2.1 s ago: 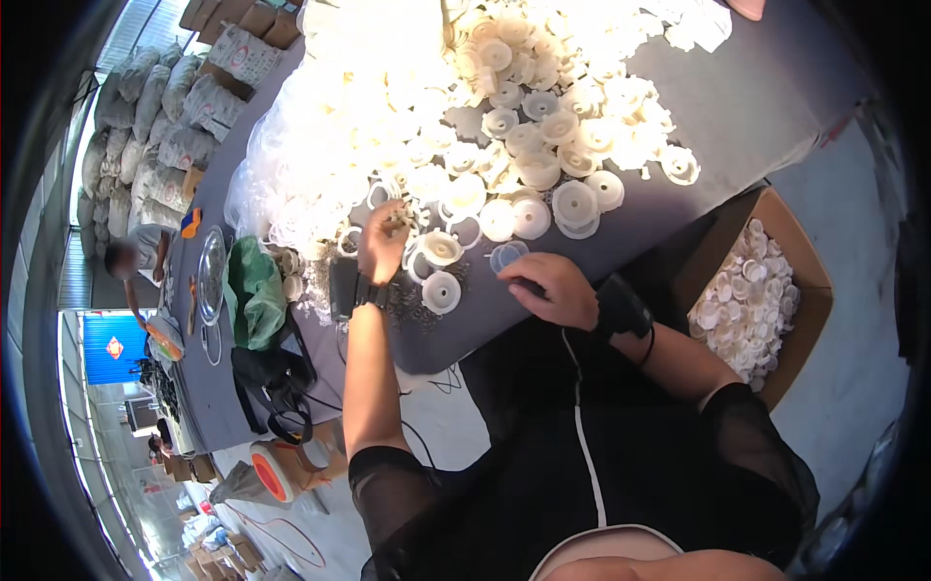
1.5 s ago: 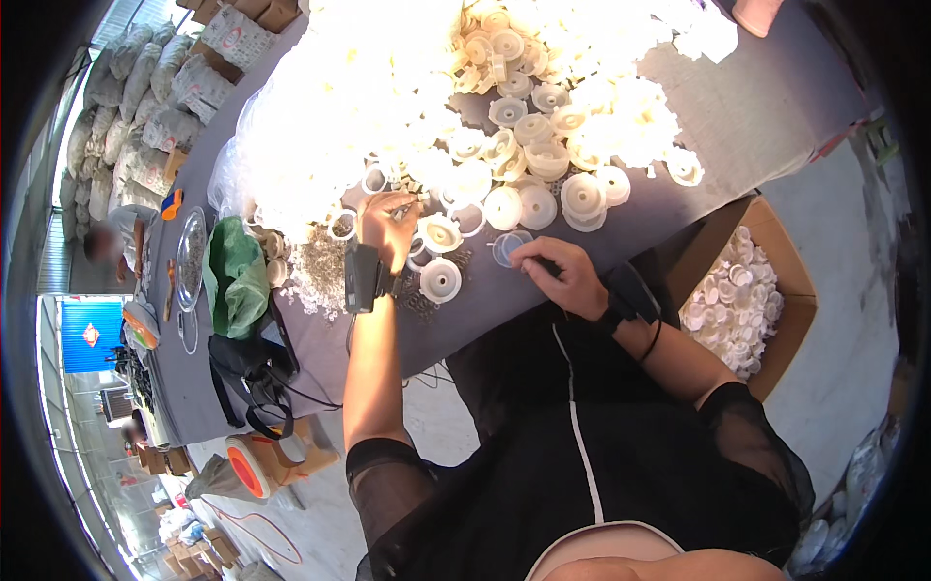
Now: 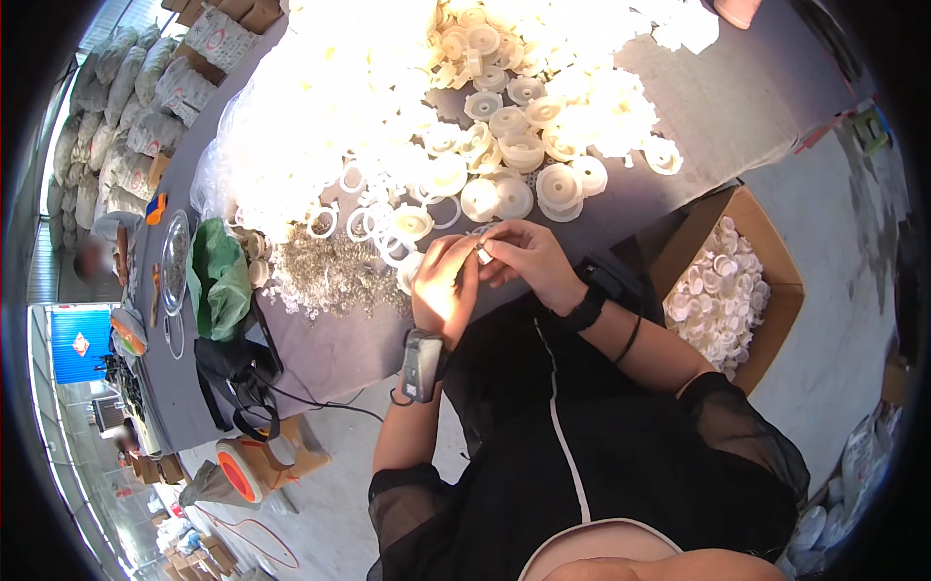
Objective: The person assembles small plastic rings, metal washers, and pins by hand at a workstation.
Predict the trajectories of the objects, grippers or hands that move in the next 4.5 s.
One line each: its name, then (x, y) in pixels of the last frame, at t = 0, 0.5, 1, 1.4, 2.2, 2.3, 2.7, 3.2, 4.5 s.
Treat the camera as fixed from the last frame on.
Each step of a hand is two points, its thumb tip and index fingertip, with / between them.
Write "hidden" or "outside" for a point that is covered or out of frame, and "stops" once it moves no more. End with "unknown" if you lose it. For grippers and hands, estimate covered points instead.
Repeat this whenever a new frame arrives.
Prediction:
white round plastic cap: (410, 224) (410, 224) (410, 224) (410, 224) (410, 224) (410, 224) (410, 224) (410, 224) (486, 290)
small white plastic pin: (484, 256) (486, 249) (476, 269) (492, 270) (487, 274) (488, 274) (495, 279) (487, 275) hidden
left hand: (473, 257)/(478, 240) (480, 264)/(478, 246) (470, 269)/(467, 252) (477, 274)/(474, 260) (477, 287)/(470, 273) (480, 288)/(474, 273) (485, 294)/(481, 278) (491, 289)/(480, 263) (474, 302)/(456, 293)
right hand: (490, 244)/(482, 242) (488, 249)/(478, 241) (484, 273)/(476, 265) (493, 272)/(486, 264) (487, 272)/(484, 267) (489, 271)/(484, 262) (491, 275)/(481, 254) (494, 273)/(486, 263) (513, 302)/(503, 284)

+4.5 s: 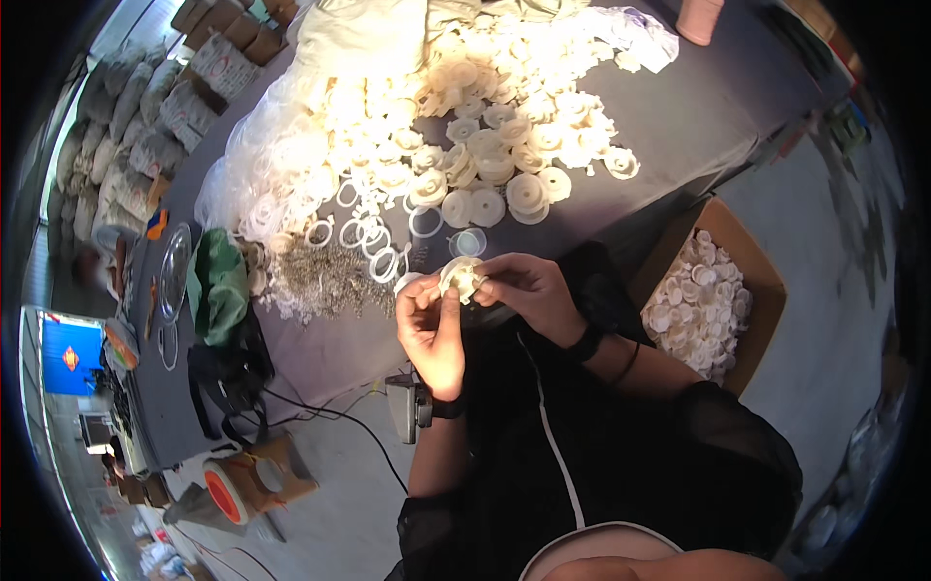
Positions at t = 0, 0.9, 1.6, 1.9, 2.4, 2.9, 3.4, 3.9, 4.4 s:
white round plastic cap: (461, 279) (488, 309) (471, 323) (483, 310) (487, 312) (495, 314) (491, 316) (484, 330) (481, 332)
left hand: (451, 289)/(434, 279) (486, 331)/(471, 317) (438, 332)/(436, 319) (315, 323)/(313, 319) (343, 310)/(338, 314) (331, 314)/(325, 308) (324, 311)/(318, 304) (324, 309)/(321, 309) (318, 314)/(313, 312)
right hand: (485, 289)/(476, 275) (491, 317)/(485, 304) (477, 323)/(478, 313) (487, 306)/(480, 297) (494, 310)/(489, 300) (500, 312)/(487, 296) (496, 315)/(488, 300) (488, 326)/(487, 317) (485, 331)/(485, 322)

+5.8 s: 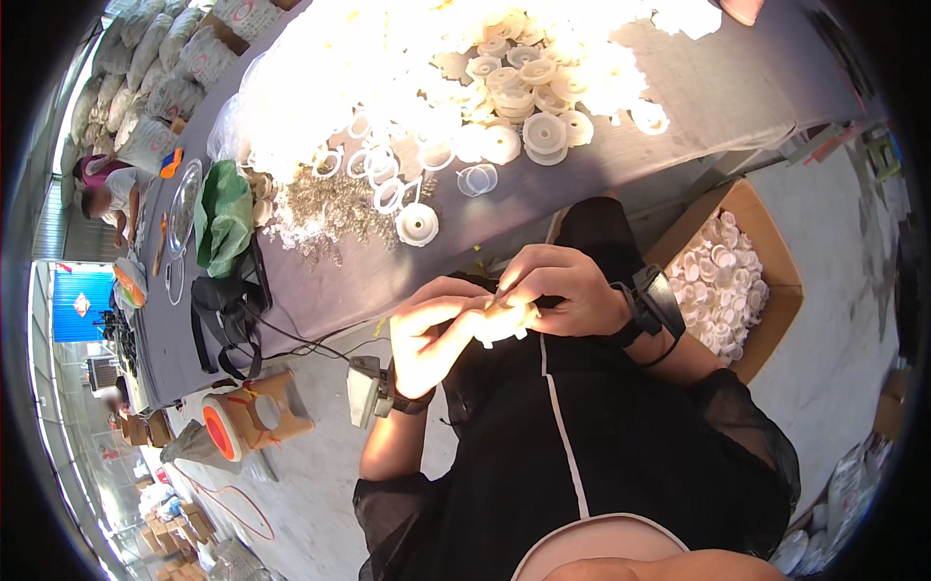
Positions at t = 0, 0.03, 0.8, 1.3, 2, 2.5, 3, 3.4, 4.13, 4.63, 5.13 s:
white round plastic cap: (502, 320) (502, 320) (513, 315) (544, 257) (650, 118) stops
white round plastic cap: (417, 224) (417, 224) (417, 224) (417, 224) (417, 224) (421, 236) (396, 227) (357, 243) (367, 242) (363, 231) (363, 231)
left hand: (481, 315)/(486, 299) (483, 317)/(485, 297) (515, 336)/(506, 307) (534, 266)/(530, 245) (464, 241)/(459, 226) (414, 239)/(398, 223) (398, 248)/(391, 239) (345, 261)/(349, 257) (387, 262)/(372, 244) (434, 230)/(428, 216) (439, 225)/(433, 211)
right hand: (516, 317)/(512, 307) (516, 317)/(513, 306) (523, 311)/(530, 300) (542, 275)/(552, 253) (670, 113)/(691, 96) (457, 217)/(444, 201) (449, 204)/(443, 195) (437, 206)/(436, 196) (398, 154)/(391, 153) (391, 155)/(392, 149) (447, 207)/(450, 211)

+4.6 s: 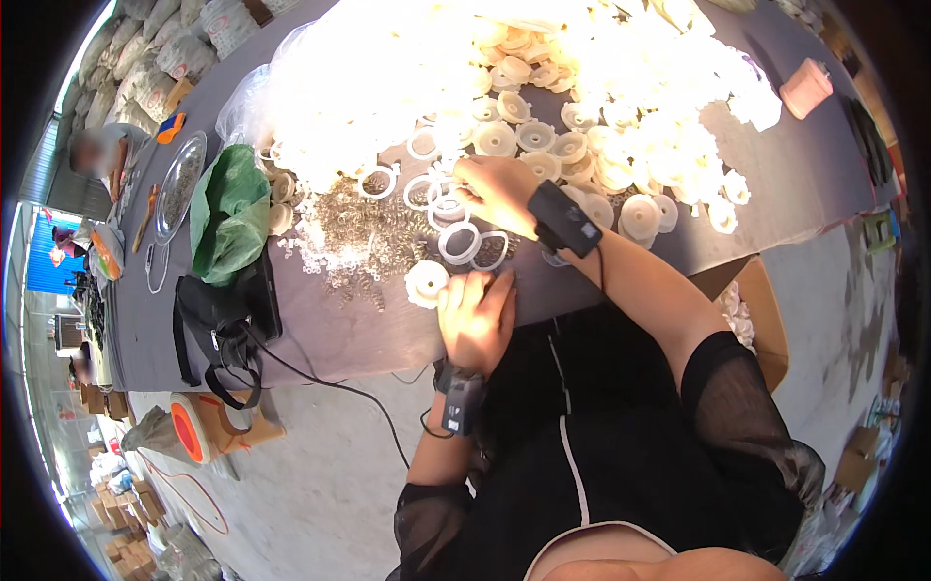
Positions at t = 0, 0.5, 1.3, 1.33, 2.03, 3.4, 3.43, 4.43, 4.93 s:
white round plastic cap: (426, 283) (426, 283) (426, 283) (426, 283) (492, 282) (605, 286) (616, 280) (615, 270) (605, 288)
small white plastic pin: hidden (532, 283) (550, 287) (548, 286) (514, 319) hidden hidden hidden hidden
left hand: (505, 292)/(505, 278) (521, 293)/(520, 279) (455, 280)/(414, 268) (441, 277)/(394, 266) (474, 274)/(448, 264) (549, 293)/(545, 274) (532, 282)/(530, 265) (494, 272)/(491, 266) (467, 291)/(464, 291)
right hand: (464, 192)/(467, 185) (537, 278)/(535, 280) (557, 290)/(545, 283) (558, 289)/(546, 281) (525, 326)/(513, 312) (610, 286)/(597, 272) (621, 277)/(603, 265) (620, 268)/(599, 259) (610, 285)/(594, 272)

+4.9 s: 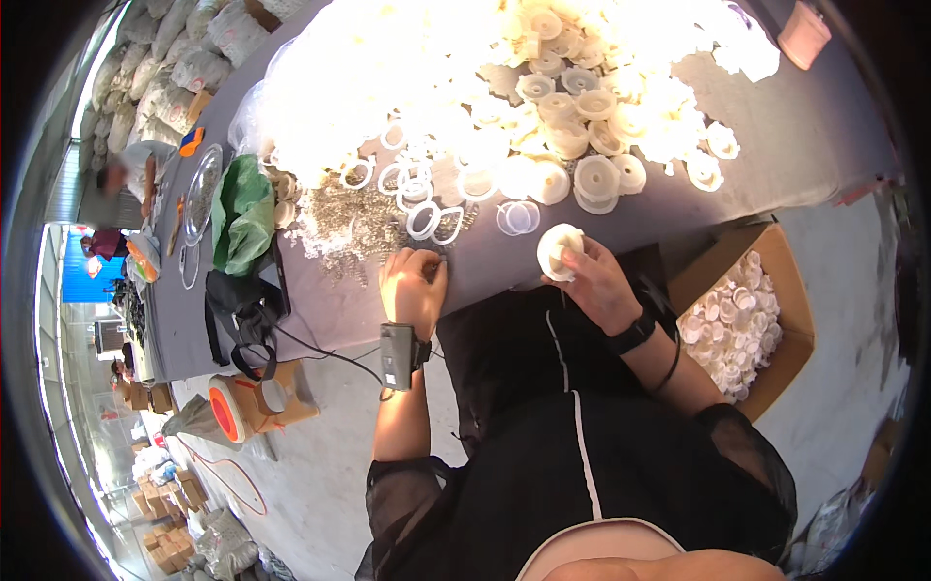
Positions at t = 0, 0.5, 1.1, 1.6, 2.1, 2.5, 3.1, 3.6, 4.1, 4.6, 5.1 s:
white round plastic cap: (561, 253) (557, 260) (508, 316) (516, 323) (520, 332) (527, 324) (519, 310) (531, 285) (726, 144) (711, 102) (711, 102)
left hand: (440, 263)/(437, 263) (361, 254)/(359, 251) (489, 293)/(490, 285) (490, 314)/(497, 301) (508, 348)/(509, 307) (510, 347)/(510, 315) (507, 319)/(500, 298) (521, 286)/(513, 288) (515, 279)/(513, 262) (407, 282)/(400, 276) (372, 268)/(366, 256)
right hand: (566, 250)/(552, 238) (561, 260)/(545, 245) (517, 307)/(513, 301) (526, 321)/(520, 309) (529, 325)/(526, 319) (534, 321)/(532, 314) (527, 318)/(527, 299) (544, 279)/(562, 279) (727, 149)/(713, 162) (508, 233)/(499, 223) (448, 261)/(442, 254)

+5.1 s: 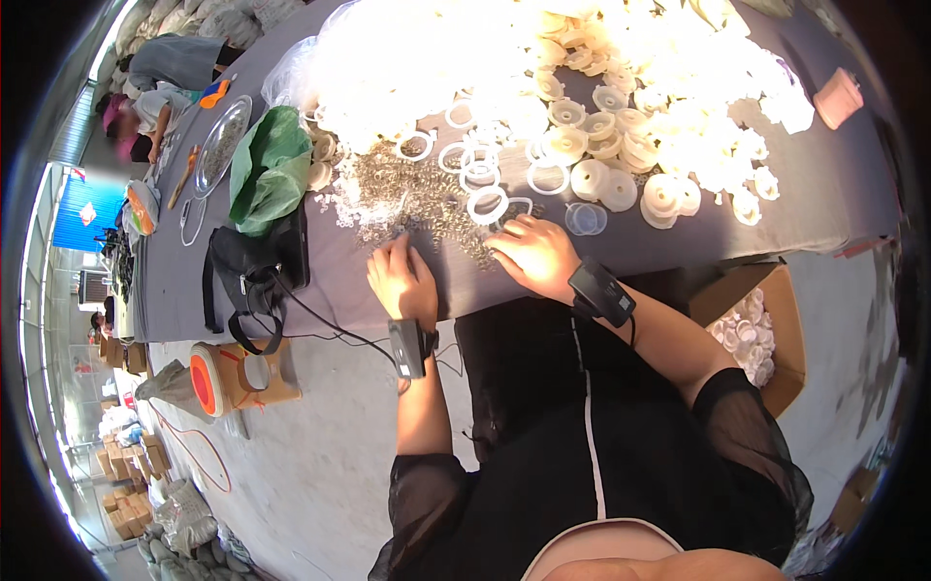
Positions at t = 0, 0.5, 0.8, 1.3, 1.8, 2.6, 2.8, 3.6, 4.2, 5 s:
small white plastic pin: hidden hidden hidden hidden (572, 217) (557, 217) (551, 219) (547, 214) (550, 206) (550, 229)
left hand: (411, 251)/(406, 237) (403, 235)/(402, 231) (421, 237)/(419, 227) (505, 241)/(504, 232) (532, 218)/(534, 206) (525, 224)/(528, 205) (530, 232)/(531, 212) (531, 225)/(529, 210) (524, 219)/(527, 207) (540, 228)/(539, 194)
right hand: (499, 253)/(495, 245) (539, 178)/(535, 175) (510, 149)/(507, 144) (549, 204)/(545, 194) (575, 219)/(571, 216) (560, 221)/(552, 217) (554, 224)/(548, 219) (554, 218)/(548, 213) (557, 210)/(547, 207) (559, 218)/(547, 216)

